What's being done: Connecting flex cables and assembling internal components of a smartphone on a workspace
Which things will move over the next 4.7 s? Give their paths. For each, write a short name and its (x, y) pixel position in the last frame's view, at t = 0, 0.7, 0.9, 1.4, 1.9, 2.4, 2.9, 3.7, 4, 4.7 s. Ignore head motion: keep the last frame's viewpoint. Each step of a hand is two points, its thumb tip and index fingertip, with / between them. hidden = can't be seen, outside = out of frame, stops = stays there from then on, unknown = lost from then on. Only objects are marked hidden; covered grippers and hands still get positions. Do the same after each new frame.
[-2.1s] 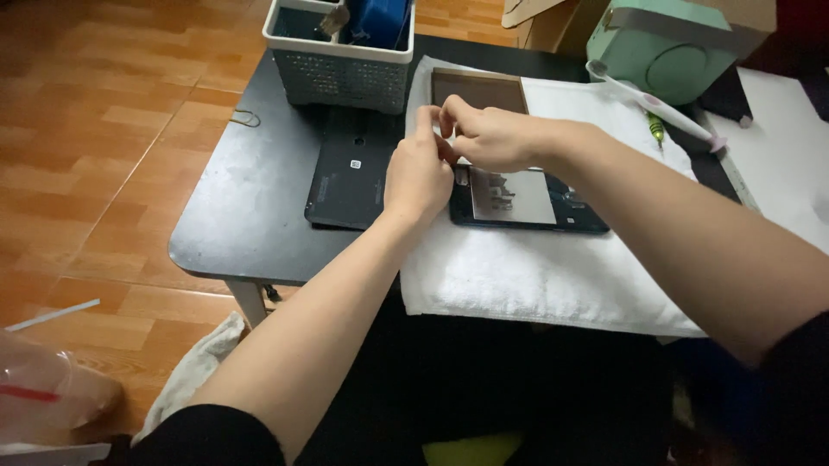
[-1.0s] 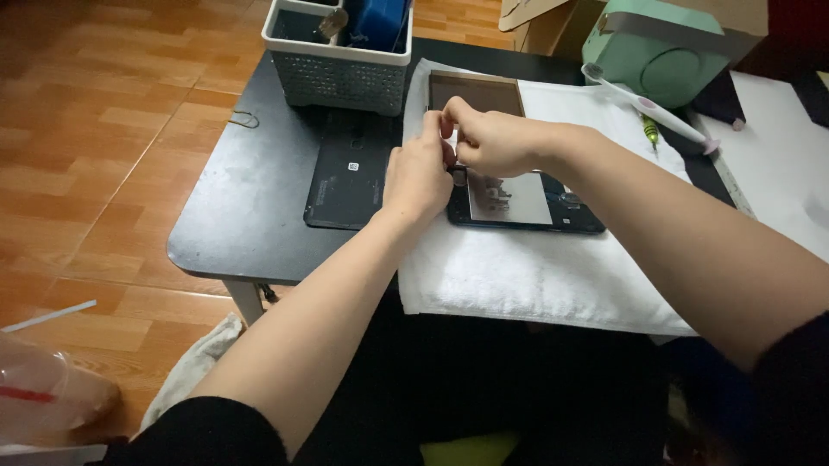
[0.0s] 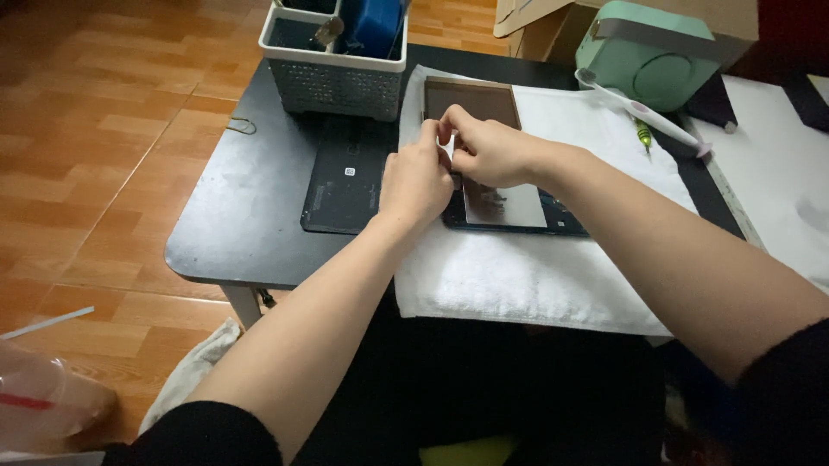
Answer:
thin metal tweezers: (451, 146) (506, 159) (503, 160) (502, 159) (501, 160) (502, 161) (502, 161) (503, 159) (497, 153) (478, 163)
left hand: (437, 171)/(444, 142) (453, 172)/(462, 155) (449, 177)/(460, 157) (449, 179)/(450, 160) (446, 185)/(450, 163) (438, 152)/(458, 137) (463, 124)/(455, 109) (443, 108)/(440, 87) (448, 102)/(441, 95) (434, 189)/(455, 154)
right hand: (456, 156)/(446, 144) (504, 159)/(497, 144) (499, 160)/(491, 147) (500, 160)/(490, 150) (498, 159)/(487, 153) (500, 158)/(490, 159) (500, 156)/(490, 160) (499, 156)/(492, 157) (479, 155)/(484, 158) (462, 165)/(475, 171)

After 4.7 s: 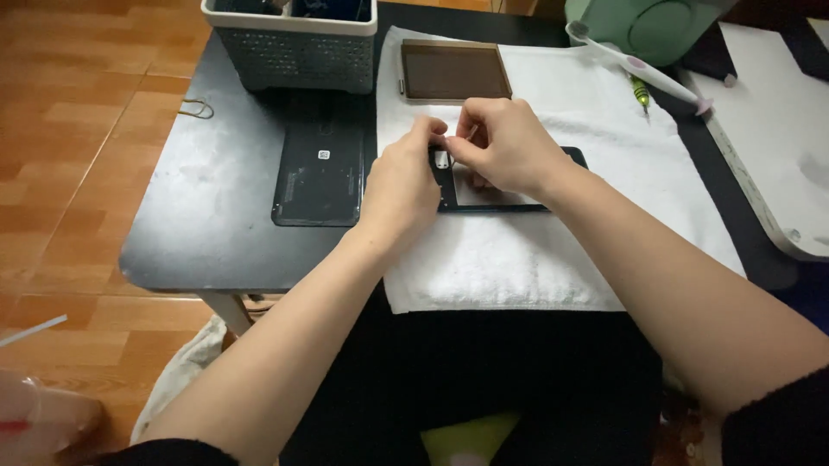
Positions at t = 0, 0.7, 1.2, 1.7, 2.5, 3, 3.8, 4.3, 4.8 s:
thin metal tweezers: (464, 140) (458, 139) (454, 139) (453, 159) (458, 157) (454, 157) hidden hidden hidden
left hand: (417, 171)/(439, 131) (426, 158)/(443, 147) (419, 165)/(442, 137) (416, 165)/(441, 146) (427, 168)/(450, 163) stops
right hand: (447, 143)/(462, 149) (441, 138)/(469, 154) (455, 152)/(454, 151) (447, 139)/(470, 152) (462, 145)/(449, 130) (459, 145)/(445, 129) stops

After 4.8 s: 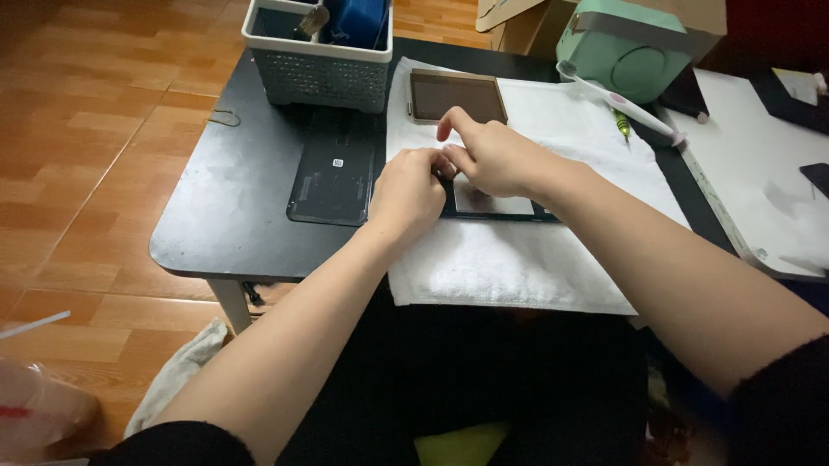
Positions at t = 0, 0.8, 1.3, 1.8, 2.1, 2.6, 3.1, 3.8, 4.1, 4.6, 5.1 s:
thin metal tweezers: hidden (491, 156) (494, 153) (493, 150) (467, 154) (457, 154) (450, 159) (444, 161) (447, 163) (451, 167) (455, 170)
left hand: (429, 179)/(451, 177) (451, 179)/(450, 180) (423, 100)/(426, 94) (418, 112)/(434, 99) (423, 171)/(444, 132) (428, 165)/(449, 141) (426, 163)/(451, 144) (425, 167)/(451, 154) (422, 167)/(450, 156) (422, 168)/(440, 143) (433, 180)/(452, 155)
right hand: (453, 157)/(446, 142) (490, 159)/(481, 152) (490, 163)/(483, 151) (480, 164)/(481, 149) (454, 156)/(457, 163) (442, 157)/(457, 169) (437, 160)/(459, 183) (440, 166)/(451, 180) (436, 156)/(458, 175) (431, 174)/(444, 176) (452, 180)/(436, 154)

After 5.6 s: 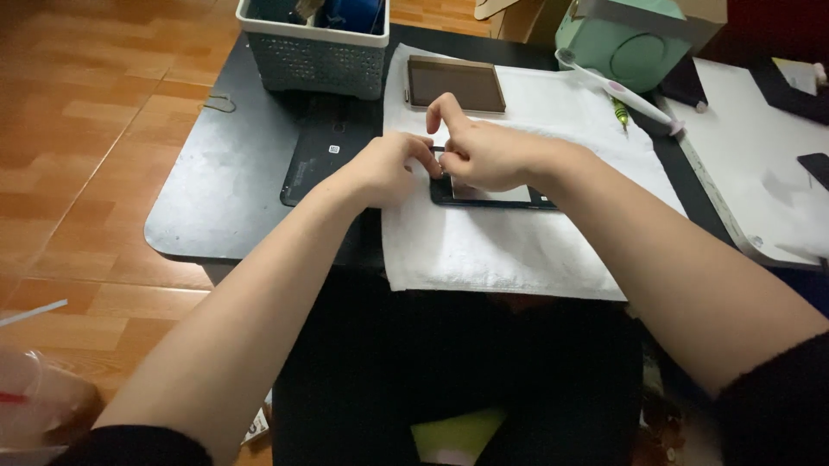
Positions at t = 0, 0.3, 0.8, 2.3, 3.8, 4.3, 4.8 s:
thin metal tweezers: (444, 170) (443, 167) (444, 166) (471, 162) (457, 173) (452, 171) (448, 170)
left hand: (408, 180)/(439, 178) (406, 183)/(440, 178) (403, 178)/(435, 172) (430, 184)/(436, 181) (416, 190)/(439, 177) (410, 188)/(435, 175) (411, 186)/(437, 175)
right hand: (448, 161)/(437, 137) (438, 150)/(436, 137) (446, 164)/(440, 141) (454, 155)/(469, 140) (440, 154)/(457, 168) (438, 159)/(448, 161) (447, 167)/(457, 169)

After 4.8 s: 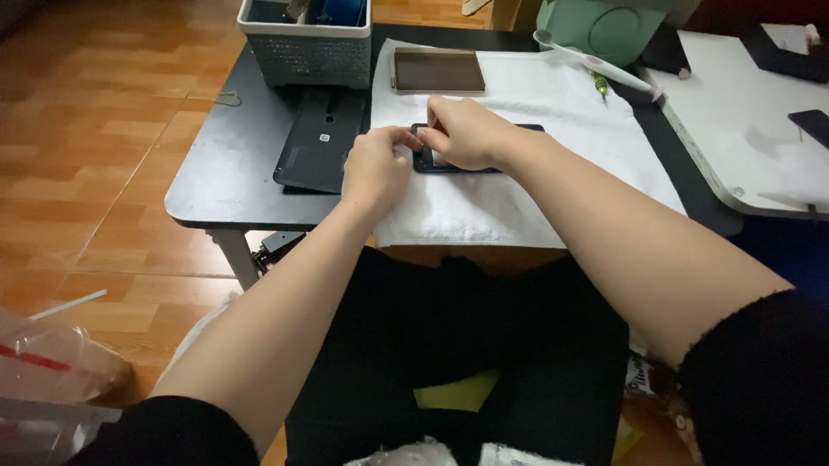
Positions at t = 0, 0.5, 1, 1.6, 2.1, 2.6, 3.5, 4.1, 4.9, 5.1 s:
thin metal tweezers: (427, 140) (426, 138) (425, 136) hidden hidden hidden hidden (454, 126) (450, 133) (453, 127)
left hand: (392, 154)/(417, 144) (395, 158)/(416, 148) (397, 156)/(412, 137) (403, 154)/(417, 146) (397, 156)/(417, 148) (398, 156)/(417, 143) (398, 157)/(422, 146) (412, 155)/(425, 148) (416, 147)/(417, 149) (419, 149)/(421, 142)
right hand: (426, 136)/(437, 139) (414, 128)/(438, 137) (428, 135)/(439, 136) (426, 132)/(436, 134) (418, 122)/(433, 138) (430, 139)/(407, 120) (424, 125)/(429, 133) (440, 131)/(445, 122) (447, 124)/(443, 127) (444, 123)/(445, 135)

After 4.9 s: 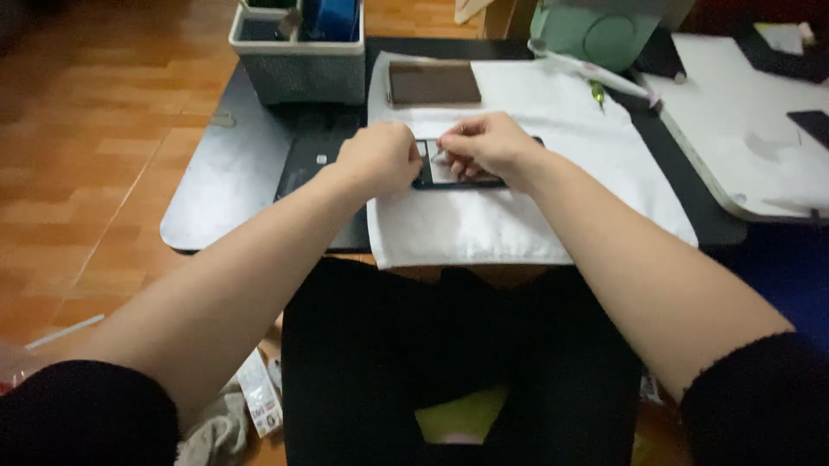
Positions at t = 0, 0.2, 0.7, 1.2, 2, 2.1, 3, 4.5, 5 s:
thin metal tweezers: (444, 150) (448, 144) (428, 138) (429, 136) (428, 135) (429, 135) (428, 135) (420, 138) (415, 135)
left hand: (411, 165)/(411, 167) (414, 166)/(415, 159) (413, 171)/(420, 142) stops
right hand: (442, 141)/(437, 143) (438, 141)/(440, 152) (414, 141)/(431, 153) (414, 137)/(433, 154) (411, 139)/(428, 158) (411, 139)/(428, 159) (411, 139)/(430, 158) (415, 147)/(428, 156) (395, 136)/(425, 158)

